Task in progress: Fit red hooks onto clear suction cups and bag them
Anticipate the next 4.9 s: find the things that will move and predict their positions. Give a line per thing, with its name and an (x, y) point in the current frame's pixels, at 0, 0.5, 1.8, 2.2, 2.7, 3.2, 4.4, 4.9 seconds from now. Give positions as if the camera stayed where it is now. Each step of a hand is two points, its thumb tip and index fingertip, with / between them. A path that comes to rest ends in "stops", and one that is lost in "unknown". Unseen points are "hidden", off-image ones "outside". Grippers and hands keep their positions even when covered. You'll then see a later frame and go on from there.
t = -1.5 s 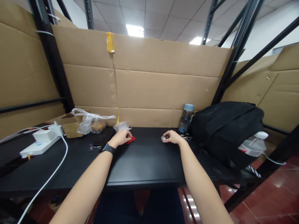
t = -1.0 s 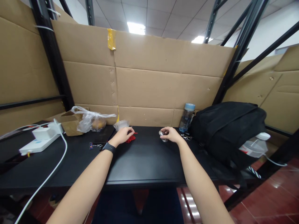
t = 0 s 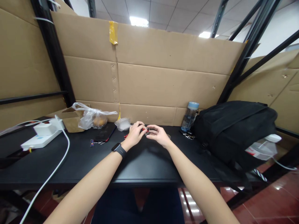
left hand: (146, 130)/(146, 131) (146, 131)/(146, 132) (145, 132)/(146, 132) (146, 131)/(146, 132) (147, 130)/(148, 131) (148, 131)/(148, 131) (148, 134)/(149, 131) (147, 140)/(149, 132)
right hand: (148, 137)/(148, 128) (147, 137)/(148, 127) (146, 137)/(147, 128) (147, 137)/(146, 128) (149, 136)/(148, 126) (149, 137)/(149, 127) (151, 135)/(150, 136) (153, 134)/(152, 134)

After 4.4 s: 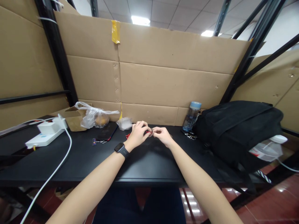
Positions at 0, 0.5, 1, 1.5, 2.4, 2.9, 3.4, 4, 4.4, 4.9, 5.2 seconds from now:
clear suction cup: (151, 132) (149, 133) (155, 140) stops
small red hook: (152, 132) (152, 133) (157, 139) stops
clear suction cup: hidden hidden hidden (167, 136) (165, 132) (155, 130) (152, 130) (150, 130) (150, 130) (149, 134) (150, 139)
small red hook: hidden hidden hidden (133, 133) (142, 133) (147, 131) (150, 130) (149, 130) (151, 130) (151, 135) (151, 138)
left hand: (149, 133)/(151, 131) (149, 139)/(151, 132) (131, 130)/(134, 129) (132, 133)/(134, 134) (141, 133)/(143, 134) (147, 131)/(148, 131) (149, 129)/(149, 130) (149, 130)/(150, 130) (149, 130)/(149, 131) (150, 135)/(151, 132) (151, 140)/(151, 138)
right hand: (152, 134)/(151, 135) (155, 133)/(154, 134) (157, 137)/(157, 137) (168, 140)/(166, 134) (164, 137)/(163, 131) (155, 135)/(154, 126) (153, 137)/(152, 126) (151, 137)/(150, 126) (153, 131)/(153, 133) (151, 135)/(152, 136) (152, 136)/(152, 137)

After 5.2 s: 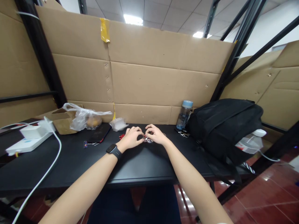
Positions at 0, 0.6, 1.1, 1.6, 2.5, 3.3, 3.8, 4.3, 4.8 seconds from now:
clear suction cup: (150, 140) (149, 141) (149, 141) (149, 140) (149, 141) (147, 128) (143, 129) (148, 130) (152, 132)
small red hook: (150, 139) (150, 138) (149, 139) (150, 138) (150, 138) (148, 128) (145, 129) hidden hidden
clear suction cup: (144, 138) (142, 142) (141, 141) (141, 141) (139, 143) (140, 127) (142, 130) (147, 130) (150, 132)
small red hook: (145, 138) (142, 140) (142, 140) (142, 140) (140, 141) (138, 127) (141, 130) hidden hidden
small clear plastic bag: hidden hidden (120, 123) (145, 129) (145, 133) (145, 133) (145, 133) (145, 133) (147, 134)
left hand: (145, 139)/(145, 138) (142, 137)/(142, 138) (118, 127)/(118, 128) (139, 130)/(139, 131) (140, 141)/(142, 144) (139, 127)/(139, 128) (142, 129)/(141, 129) (140, 140)/(142, 138) (145, 144)/(148, 143)
right hand: (146, 135)/(146, 137) (151, 140)/(148, 139) (150, 140)/(147, 140) (151, 140)/(148, 140) (152, 140)/(149, 141) (147, 128)/(148, 128) (144, 130)/(144, 126) (145, 133)/(145, 127) (150, 137)/(150, 131)

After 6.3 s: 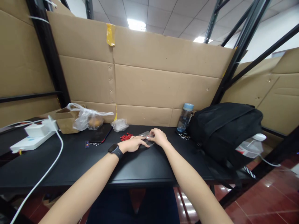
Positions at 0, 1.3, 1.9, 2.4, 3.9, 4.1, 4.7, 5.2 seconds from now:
small clear plastic bag: (148, 138) (145, 134) (144, 138) (144, 138) (134, 126) stops
clear suction cup: hidden hidden hidden hidden (161, 137) (161, 138) (162, 138) (151, 137)
small red hook: hidden hidden hidden hidden (130, 133) (128, 134) (134, 130) (142, 138)
left hand: (139, 144)/(149, 147) (141, 136)/(140, 137) (140, 138)/(142, 138) (139, 140)/(144, 137) (129, 132)/(131, 133) (127, 134)/(130, 135) (134, 131)/(135, 129) (141, 138)/(142, 139)
right hand: (149, 140)/(151, 136) (151, 136)/(150, 137) (150, 137)/(147, 137) (149, 142)/(146, 138) (160, 141)/(159, 134) (161, 141)/(160, 134) (162, 141)/(161, 135) (150, 142)/(149, 136)

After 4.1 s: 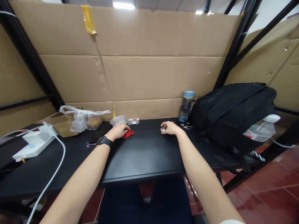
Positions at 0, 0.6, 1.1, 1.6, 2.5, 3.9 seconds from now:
clear suction cup: (163, 130) (164, 130) (152, 131) (150, 132) (142, 128) (143, 130)
small red hook: (128, 130) (134, 125) (142, 133) (143, 137) (140, 129) (145, 130)
left hand: (127, 130)/(130, 131) (133, 126)/(135, 124) (142, 133)/(143, 133) (143, 137)/(145, 138) (140, 129)/(142, 131) (142, 134)/(144, 128)
right hand: (162, 134)/(161, 127) (164, 133)/(162, 127) (151, 135)/(150, 130) (149, 137)/(148, 132) (142, 133)/(143, 126) (147, 129)/(147, 130)

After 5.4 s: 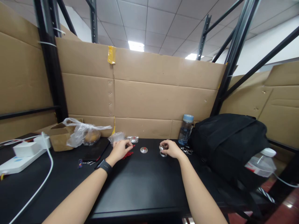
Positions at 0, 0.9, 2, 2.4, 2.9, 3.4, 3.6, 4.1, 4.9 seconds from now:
clear suction cup: (163, 147) (148, 144) (144, 147) (144, 147) (145, 147) (145, 154) (146, 153) (151, 150) (151, 150)
small red hook: (132, 146) (138, 143) (143, 146) (143, 147) (145, 148) (147, 152) (148, 152) (152, 149) (152, 150)
left hand: (132, 146)/(132, 147) (138, 143)/(138, 144) (143, 147)/(142, 147) (143, 147)/(143, 148) (144, 148)/(144, 148) (145, 157)/(147, 153) (144, 157)/(146, 150) (119, 141)/(123, 136) (116, 135)/(117, 135)
right hand: (163, 152)/(161, 146) (148, 148)/(148, 141) (145, 153)/(145, 143) (145, 153)/(144, 143) (145, 151)/(144, 144) (148, 152)/(146, 144) (150, 152)/(148, 144) (154, 148)/(151, 142) (156, 146)/(154, 143)

